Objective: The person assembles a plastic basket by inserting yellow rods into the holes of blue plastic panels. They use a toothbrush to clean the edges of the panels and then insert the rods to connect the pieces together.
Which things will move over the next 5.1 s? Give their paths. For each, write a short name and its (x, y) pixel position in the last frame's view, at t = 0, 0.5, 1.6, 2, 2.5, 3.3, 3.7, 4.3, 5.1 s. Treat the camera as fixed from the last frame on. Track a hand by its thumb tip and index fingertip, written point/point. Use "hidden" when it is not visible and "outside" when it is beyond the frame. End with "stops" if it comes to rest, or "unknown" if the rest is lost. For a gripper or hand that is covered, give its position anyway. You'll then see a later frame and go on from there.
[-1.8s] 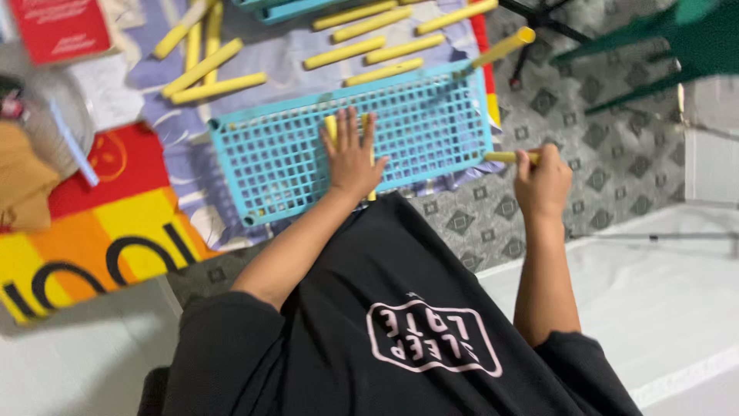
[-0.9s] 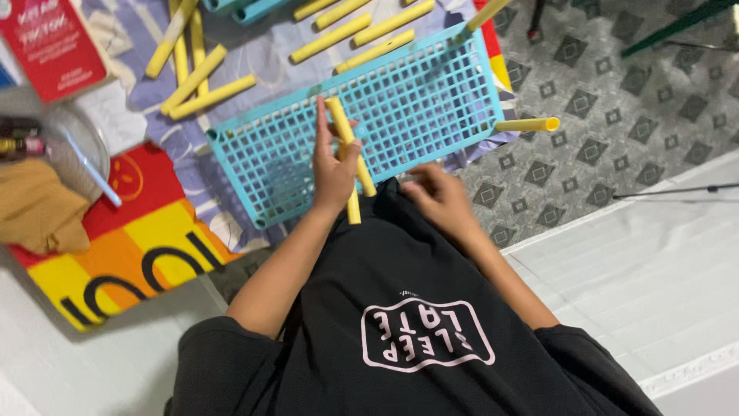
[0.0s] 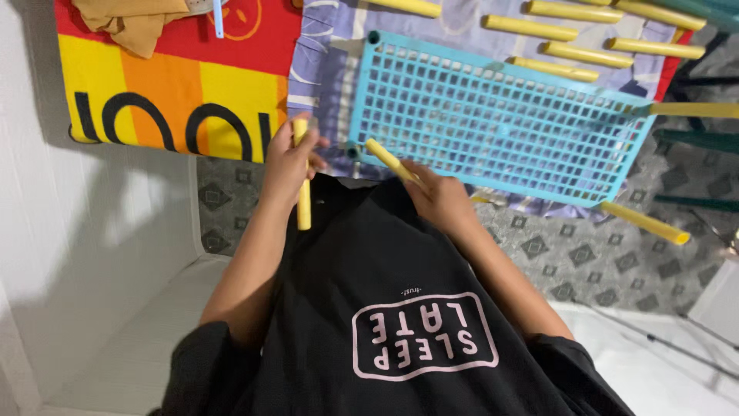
yellow plastic rod: (395, 164) (387, 161) (388, 155) (385, 143) (397, 166) stops
yellow plastic rod: (303, 173) (353, 130) (370, 132) (367, 127) (400, 65) hidden hidden hidden (435, 22)
blue plastic grid panel: (499, 125) (525, 110) (521, 117) (532, 113) (542, 137) stops
left hand: (315, 131)/(311, 115) (392, 111)/(380, 107) (403, 115)/(391, 109) (403, 108)/(390, 102) (395, 13)/(418, 24) (365, 66)/(372, 58) (380, 55)/(387, 42) (417, 76)/(424, 46) outside
right hand: (407, 181)/(405, 159) (384, 182)/(391, 158) (380, 160)/(388, 165) (364, 142)/(391, 132) (405, 171)/(433, 143) (432, 50)/(441, 51) (425, 52)/(439, 45) (429, 51)/(440, 44) (454, 61)/(450, 48)

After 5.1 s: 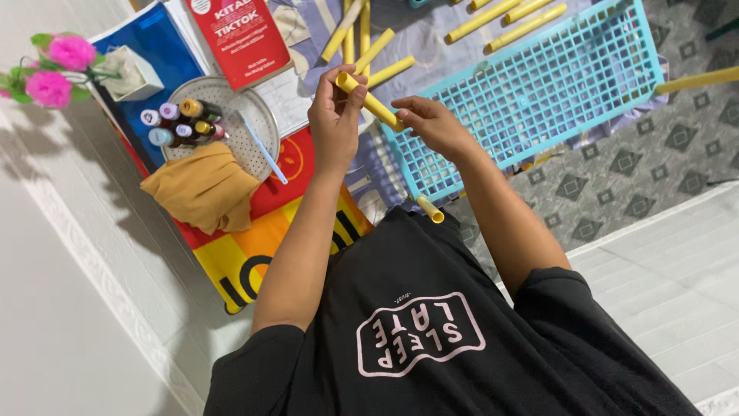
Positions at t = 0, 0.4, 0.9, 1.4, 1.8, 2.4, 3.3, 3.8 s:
yellow plastic rod: (369, 102) (408, 85) (425, 90) (400, 102) (384, 110) (367, 118) (386, 137) (397, 149)
left hand: (362, 83)/(354, 67) (379, 96)/(371, 82) (391, 107)/(383, 92) (380, 130)/(378, 115) (355, 123)/(360, 124) (374, 134)/(375, 130) (396, 152)/(384, 159) (363, 221)/(359, 214)
right hand: (402, 113)/(393, 107) (410, 134)/(407, 125) (393, 140)/(401, 109) (361, 129)/(352, 110) (341, 136)/(343, 131) (369, 142)/(373, 132) (341, 113)/(339, 98) (518, 303)/(516, 300)

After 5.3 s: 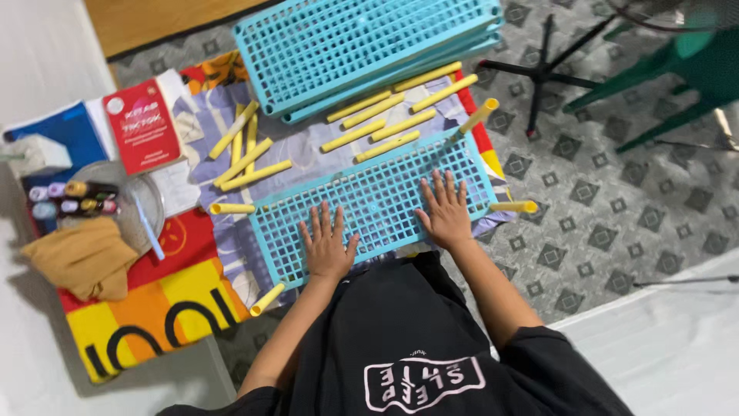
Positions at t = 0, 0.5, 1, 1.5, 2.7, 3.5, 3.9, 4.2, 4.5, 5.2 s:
blue plastic grid panel: (367, 44) (367, 44) (368, 46) (367, 41) outside (99, 141) (216, 73) (282, 47) (370, 47) (371, 53)
left hand: (358, 235)/(338, 206) (358, 130)/(357, 130) (336, 96)/(343, 113) (344, 86)/(352, 100) (385, 59)/(379, 7) (165, 234)/(116, 157) (314, 190)/(258, 110) (374, 185)/(331, 96) (393, 92)/(355, 27) (378, 114)/(377, 79)
right hand: (415, 209)/(424, 177) (416, 219)/(424, 187) (418, 224)/(424, 193) (417, 224)/(423, 193) (422, 219)/(430, 188) (470, 150)/(466, 142) (346, 111)/(341, 88) (373, 106)/(379, 97) (412, 147)/(415, 151) (441, 219)/(443, 219)

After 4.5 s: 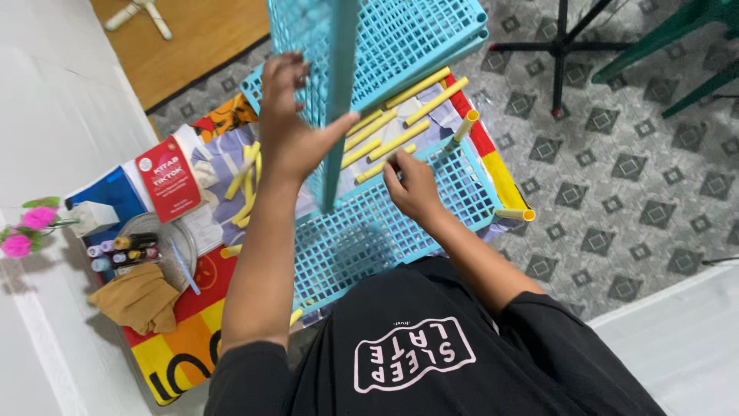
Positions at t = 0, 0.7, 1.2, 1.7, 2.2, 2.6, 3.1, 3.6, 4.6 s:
blue plastic grid panel: (318, 81) (350, 72) (339, 57) (307, 45) (52, 144) (44, 221) (50, 222) outside outside
left hand: (350, 117)/(302, 64) (365, 129)/(360, 95) (363, 114)/(356, 77) (294, 84)/(300, 23) (6, 270)/(47, 134) (32, 348)/(70, 207) (75, 351)/(118, 228) (17, 369)/(12, 270) outside
right hand: (385, 164)/(390, 167) (433, 228)/(435, 228) (426, 230)/(428, 230) (431, 191)/(431, 188) (187, 164)/(171, 154) (128, 163)/(73, 144) (227, 143)/(224, 147) (567, 198)/(564, 204) (471, 212)/(473, 206)

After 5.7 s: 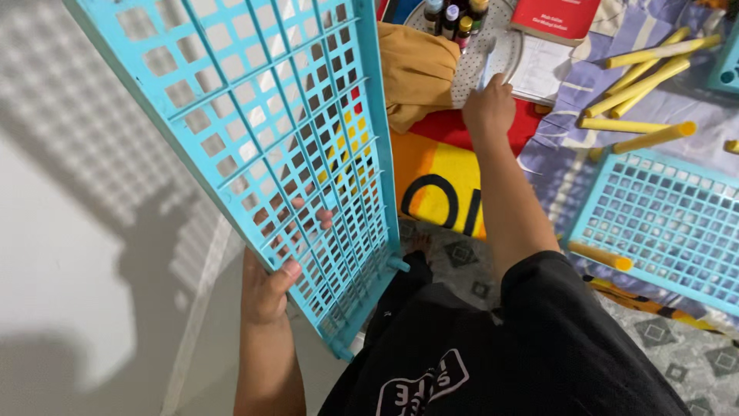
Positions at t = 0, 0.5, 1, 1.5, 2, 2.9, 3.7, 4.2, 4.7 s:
blue plastic grid panel: (283, 150) (297, 152) (292, 207) (345, 294) (343, 332) (319, 212) (365, 162) (310, 196) (249, 262)
light blue toothbrush: (486, 66) (474, 107) (421, 285) (437, 282) (459, 270) outside (156, 274) outside (434, 376)
left hand: (297, 265)/(291, 205) (299, 247)/(293, 193) (321, 306)/(306, 248) (342, 349)/(313, 281) (295, 374)/(274, 298) (192, 309)/(277, 222) (270, 240)/(319, 191) (263, 261)/(312, 217) (251, 358)/(261, 273)
right hand: (474, 93)/(497, 83) (501, 135)/(506, 129) (431, 250)/(415, 221) (446, 218)/(433, 194) (463, 213)/(454, 194) (366, 284)/(333, 275) (261, 226)/(231, 167) (344, 289)/(306, 261) (459, 267)/(439, 239)

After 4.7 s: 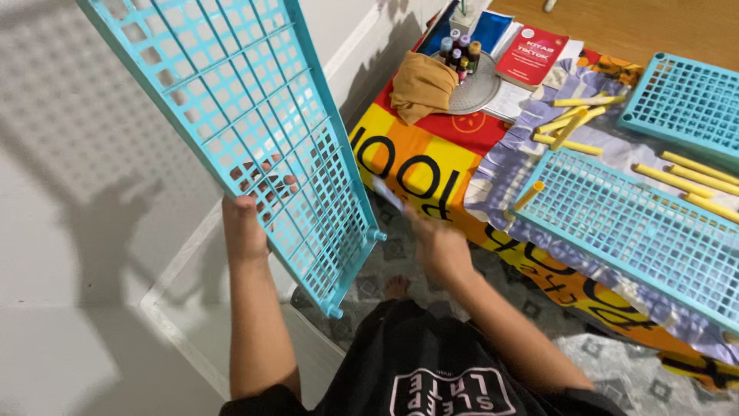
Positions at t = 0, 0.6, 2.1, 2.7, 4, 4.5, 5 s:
blue plastic grid panel: (260, 133) (287, 192) (268, 204) (273, 226) (292, 223) (294, 224) (287, 222)
light blue toothbrush: (393, 198) (351, 142) (319, 96) (321, 120) (324, 107) (318, 91) (311, 112)
left hand: (242, 199)/(260, 161) (280, 229)/(281, 205) (295, 257)/(272, 239) (299, 273)/(283, 257) (312, 292)/(295, 257) (314, 293)/(296, 260) (320, 281)/(291, 260)
right hand: (418, 227)/(407, 197) (380, 155)/(361, 137) (366, 123)/(345, 101) (363, 130)/(341, 112) (369, 122)/(350, 105) (365, 103)/(347, 88) (359, 124)/(341, 108)

